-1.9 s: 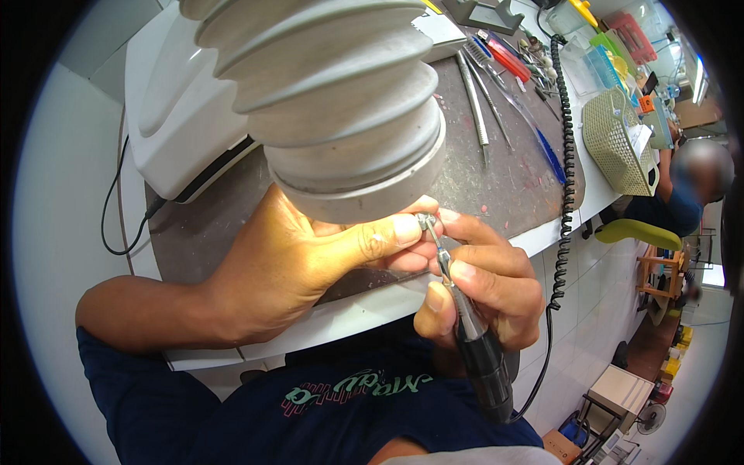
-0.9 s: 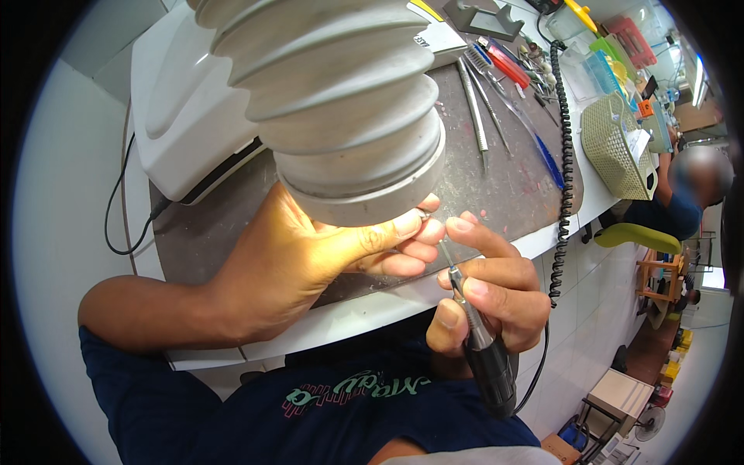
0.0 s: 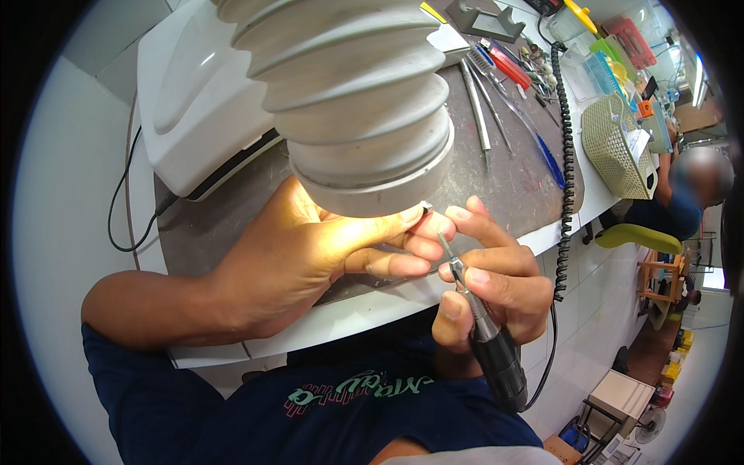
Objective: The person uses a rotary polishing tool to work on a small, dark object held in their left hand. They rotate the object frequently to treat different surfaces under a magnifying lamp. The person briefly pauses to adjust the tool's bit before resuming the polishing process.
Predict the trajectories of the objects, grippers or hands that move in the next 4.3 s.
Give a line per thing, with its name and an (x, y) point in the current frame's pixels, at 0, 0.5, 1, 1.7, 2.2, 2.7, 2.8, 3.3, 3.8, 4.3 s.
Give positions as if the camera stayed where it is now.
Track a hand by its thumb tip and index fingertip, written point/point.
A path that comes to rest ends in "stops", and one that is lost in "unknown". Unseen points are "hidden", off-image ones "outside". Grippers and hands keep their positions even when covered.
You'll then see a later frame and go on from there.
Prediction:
black rotary handpiece with coiled cord: (493, 349) (513, 335) (513, 334) (494, 352) (490, 348) (496, 346) stops
small metal dental crown: (425, 207) hidden hidden (429, 221) (429, 215) (428, 212) (431, 215) (429, 222) stops
thin metal bur bit: (446, 246) (476, 229) (477, 228) (439, 263) (431, 255) (443, 255) (454, 236) (443, 238) stops
left hand: (411, 200)/(424, 206) (403, 185)/(426, 181) (404, 189)/(425, 180) (412, 220)/(424, 200) (421, 222)/(433, 191) (415, 223)/(420, 190) (415, 227)/(423, 196) (415, 234)/(423, 205) stops
right hand: (437, 290)/(476, 272) (468, 276)/(508, 254) (471, 277)/(511, 256) (430, 309)/(471, 288) (423, 301)/(464, 281) (434, 289)/(472, 271) (442, 285)/(480, 265) (436, 283)/(473, 267) stops

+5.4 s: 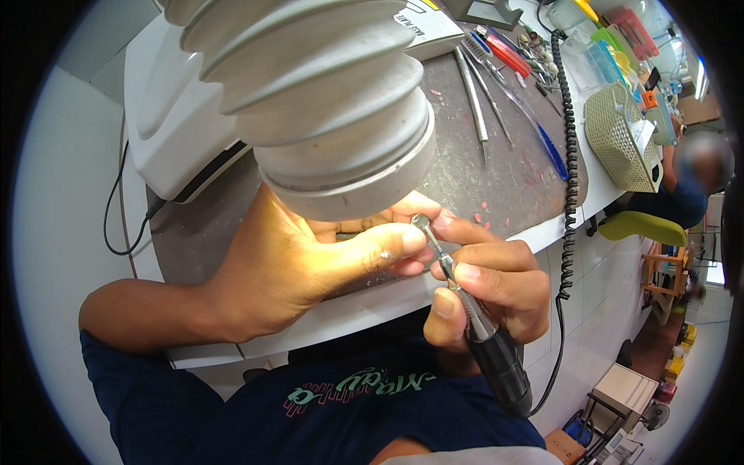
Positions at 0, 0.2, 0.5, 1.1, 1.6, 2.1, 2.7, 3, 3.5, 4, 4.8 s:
left hand: (404, 236)/(414, 203) (407, 238)/(416, 205) (408, 240)/(415, 205) (410, 243)/(411, 207) (410, 248)/(407, 208) (416, 250)/(408, 206) (413, 247)/(410, 206) (406, 239)/(413, 206) stops

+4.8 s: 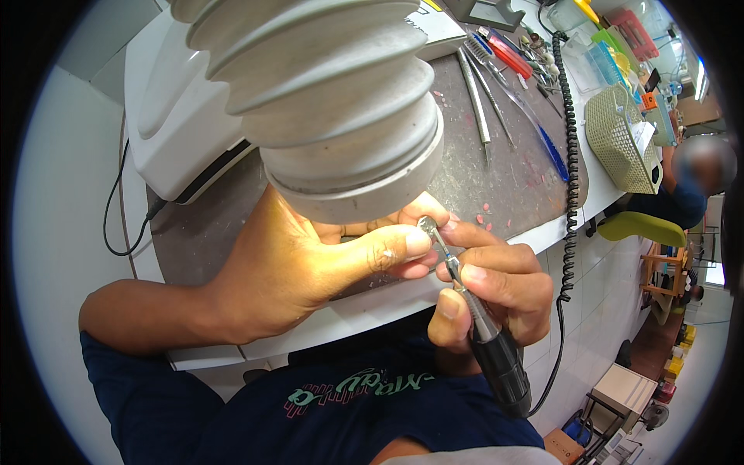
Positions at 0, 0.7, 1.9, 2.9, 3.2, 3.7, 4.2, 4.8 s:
black rotary handpiece with coiled cord: (494, 350) (492, 348) (609, 290) (583, 248) (567, 234) (563, 217) stops
small metal dental crown: (427, 224) (430, 225) hidden (401, 177) stops
thin metal bur bit: (441, 241) (439, 238) (562, 372) (642, 138) (581, 118) hidden hidden hidden
left hand: (414, 236)/(425, 213) (415, 233)/(432, 211) (400, 223)/(452, 198) (568, 303)/(569, 261) (573, 293)/(555, 260) (577, 276)/(556, 252) (574, 277)/(552, 255) (574, 278)/(550, 264)
right hand: (430, 290)/(472, 268) (429, 284)/(471, 264) (602, 318)/(612, 270) (611, 246)/(577, 205) (594, 187)/(568, 174) (540, 58)/(539, 77) (556, 91)/(557, 84) (576, 67)/(561, 49)

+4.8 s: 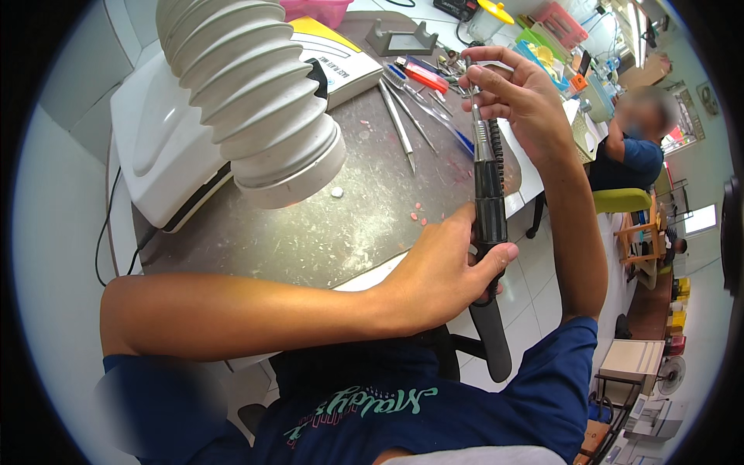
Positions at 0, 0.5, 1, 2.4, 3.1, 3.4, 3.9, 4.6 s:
black rotary handpiece with coiled cord: (488, 200) (489, 200) (488, 200) (473, 179) (456, 336) (491, 317) (526, 259) (436, 303)
green polishing stone bit: (470, 65) (473, 64) (465, 83) (424, 79) (420, 140) (417, 165) (414, 197) (348, 208)
left hand: (514, 248)/(492, 245) (515, 249)/(495, 242) (515, 247)/(496, 237) (473, 234)/(467, 205) (455, 321)/(512, 312) (341, 266)/(370, 232) (326, 200)/(336, 183) (340, 212)/(338, 207)
right hand: (475, 70)/(465, 59) (479, 69)/(467, 58) (474, 86)/(462, 76) (481, 200)/(477, 187) (430, 347)/(392, 347) (423, 351)/(409, 336) (449, 227)/(443, 202) (369, 254)/(379, 228)

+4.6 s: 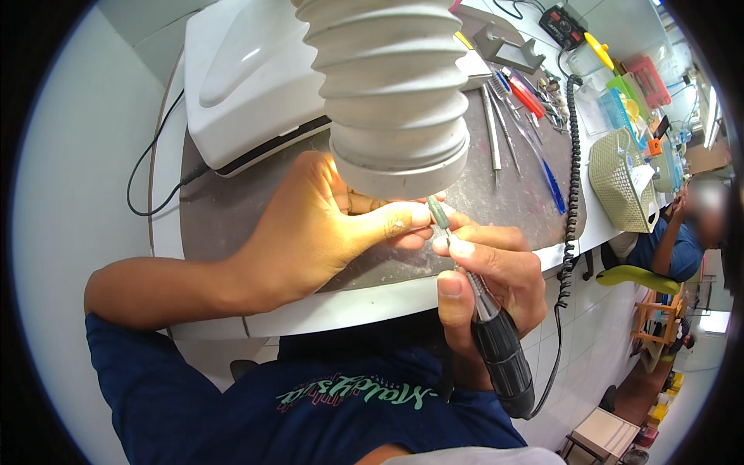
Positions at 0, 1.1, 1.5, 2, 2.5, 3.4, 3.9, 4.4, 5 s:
black rotary handpiece with coiled cord: (495, 337) (484, 346) (484, 344) (478, 344) (476, 345) (465, 346) (457, 349) (458, 347) (466, 346)
small metal dental crown: hidden (431, 206) (429, 205) (427, 204) (430, 202) (407, 200) (399, 196) (410, 199) (423, 203)
green polishing stone bit: (438, 213) (444, 217) (440, 216) (439, 216) (447, 215) (425, 211) (422, 216) (421, 213) (433, 216)
left hand: (422, 211)/(417, 203) (416, 209)/(421, 174) (423, 205)/(431, 201) (420, 207)/(429, 191) (419, 203)/(432, 189) (396, 198)/(404, 184) (389, 196)/(401, 182) (397, 199)/(405, 185) (414, 203)/(426, 192)
right hand: (444, 266)/(465, 244) (433, 261)/(469, 255) (436, 256)/(464, 250) (431, 257)/(458, 252) (432, 258)/(462, 250) (425, 254)/(449, 256) (422, 256)/(445, 262) (424, 251)/(446, 255) (422, 255)/(451, 255)

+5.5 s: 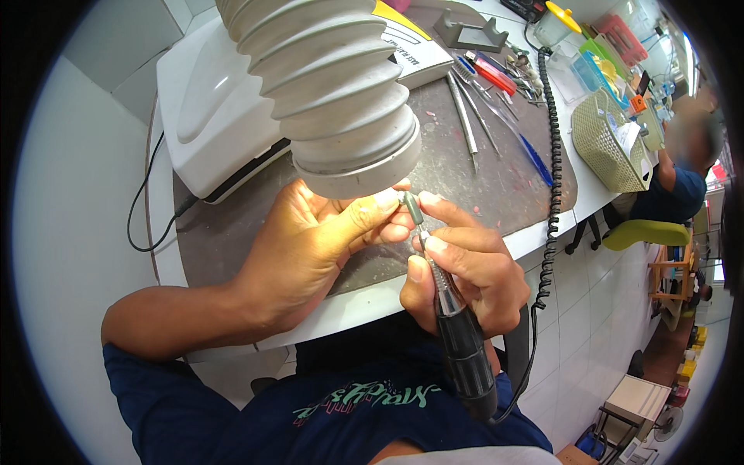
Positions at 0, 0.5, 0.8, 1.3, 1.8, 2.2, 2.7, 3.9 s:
green polishing stone bit: (414, 209) (414, 211) (416, 206) (408, 212) (411, 212) (411, 214) (428, 217) (417, 215)
left hand: (388, 198)/(400, 186) (388, 200)/(401, 187) (389, 199)/(401, 184) (390, 202)/(405, 187) (393, 204)/(405, 188) (391, 204)/(402, 189) (392, 202)/(405, 186) (393, 212)/(403, 191)
right hand: (409, 250)/(436, 246) (411, 248)/(435, 242) (412, 248)/(437, 241) (409, 249)/(433, 242) (410, 251)/(435, 241) (409, 253)/(434, 243) (419, 262)/(451, 252) (411, 260)/(440, 249)

